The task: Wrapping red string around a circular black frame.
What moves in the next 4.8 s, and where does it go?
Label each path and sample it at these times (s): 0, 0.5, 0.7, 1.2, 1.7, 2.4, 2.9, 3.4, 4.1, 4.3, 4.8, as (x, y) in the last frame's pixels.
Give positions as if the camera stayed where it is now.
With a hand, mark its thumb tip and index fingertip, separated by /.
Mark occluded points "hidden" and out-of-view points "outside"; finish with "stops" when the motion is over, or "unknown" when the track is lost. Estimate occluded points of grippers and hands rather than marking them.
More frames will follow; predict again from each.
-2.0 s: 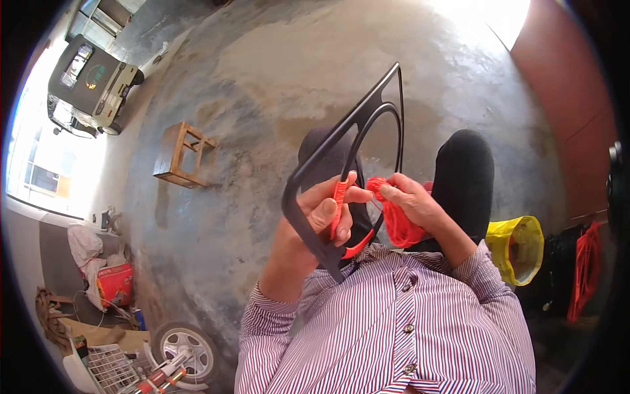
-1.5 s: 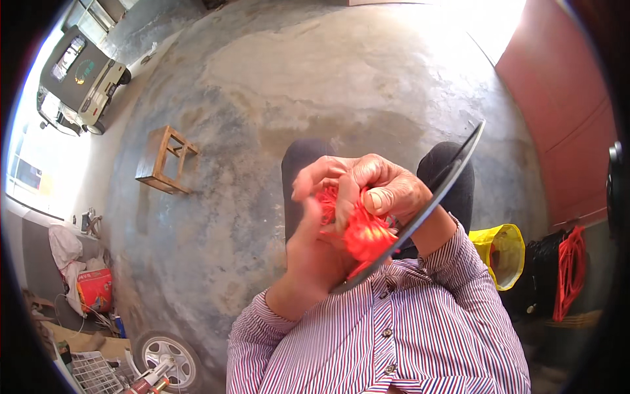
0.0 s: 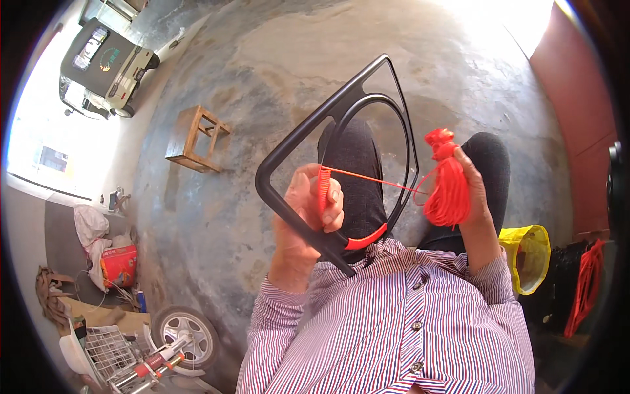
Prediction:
black plastic frame with circular ring: (346, 163) (372, 155) (403, 164) (444, 191) (382, 159) (366, 161) (341, 163) (352, 158) (437, 188) (397, 164) (385, 159)
bundle of red string: (446, 182) (386, 181) (374, 151) (388, 208) (343, 179) (468, 154) (445, 171) (396, 189) (380, 192) (353, 177) (376, 171)
left hand: (298, 177)/(324, 167) (346, 188)/(368, 165) (356, 195)/(389, 179) (369, 199)/(394, 176) (352, 191)/(369, 161) (309, 189)/(350, 150) (288, 191)/(316, 157) (326, 184)/(348, 157) (348, 186)/(390, 179) (312, 191)/(376, 164) (331, 187)/(371, 157)
right hand: (458, 150)/(444, 155) (371, 165)/(379, 153) (381, 136)/(366, 133) (378, 165)/(358, 149) (385, 204)/(386, 162) (502, 120)/(474, 113) (452, 140)/(448, 138) (384, 194)/(399, 173) (386, 160)/(360, 142) (401, 171)/(382, 138) (425, 185)/(417, 143)

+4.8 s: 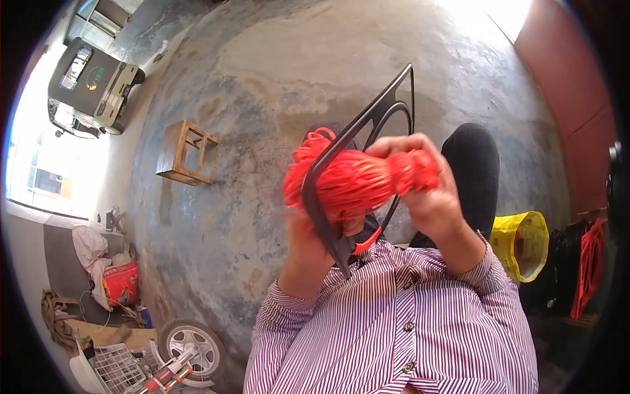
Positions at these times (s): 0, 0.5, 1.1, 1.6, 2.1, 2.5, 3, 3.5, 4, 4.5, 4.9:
black plastic frame with circular ring: (362, 163) (335, 165) (372, 165) (435, 196) (349, 165) (351, 165) (351, 163) (358, 162) (354, 163) (377, 163) (406, 180)
bundle of red string: (352, 177) (431, 180) (374, 178) (379, 219) (332, 179) (427, 163) (392, 185) (392, 194) (422, 174) (376, 166) (364, 188)
left hand: (308, 197)/(349, 161) (287, 195)/(313, 163) (350, 200)/(371, 176) (354, 197)/(385, 184) (335, 204)/(341, 183) (316, 206)/(340, 156) (338, 204)/(342, 162) (337, 200)/(340, 171) (329, 194)/(340, 170) (354, 196)/(373, 176) (324, 185)/(386, 188)
right hand: (404, 187)/(393, 144) (443, 142)/(420, 141) (369, 142)/(359, 141) (368, 176)/(349, 169) (376, 214)/(367, 165) (473, 124)/(431, 110) (411, 193)/(388, 151) (402, 207)/(384, 172) (441, 146)/(417, 125) (378, 138)/(361, 134) (380, 163)/(348, 171)

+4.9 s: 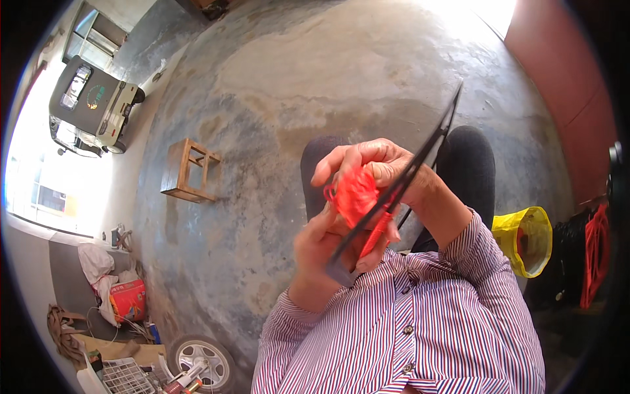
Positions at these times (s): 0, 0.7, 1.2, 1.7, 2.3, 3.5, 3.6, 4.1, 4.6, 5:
black plastic frame with circular ring: (399, 187) (357, 171) (353, 174) (362, 174) (339, 175) (425, 194) (418, 191) (428, 192) (360, 174) (359, 177)
bundle of red string: (358, 197) (332, 204) (333, 195) (362, 187) (392, 179) (363, 212) (362, 211) (353, 215) (311, 197) (372, 187)
left hand: (322, 197)/(381, 196) (337, 219)/(338, 186) (318, 209)/(342, 185) (306, 219)/(355, 182) (320, 209)/(323, 173) (316, 193)/(365, 176) (330, 198)/(375, 188) (352, 225)/(368, 188) (321, 205)/(355, 192) (335, 217)/(351, 184)
right hand: (371, 173)/(343, 183) (388, 205)/(362, 183) (384, 223)/(372, 184) (413, 175)/(387, 147) (412, 167)/(417, 151) (382, 189)/(369, 211) (369, 186)/(349, 190) (379, 204)/(357, 196) (375, 224)/(366, 182) (437, 171)/(411, 136)

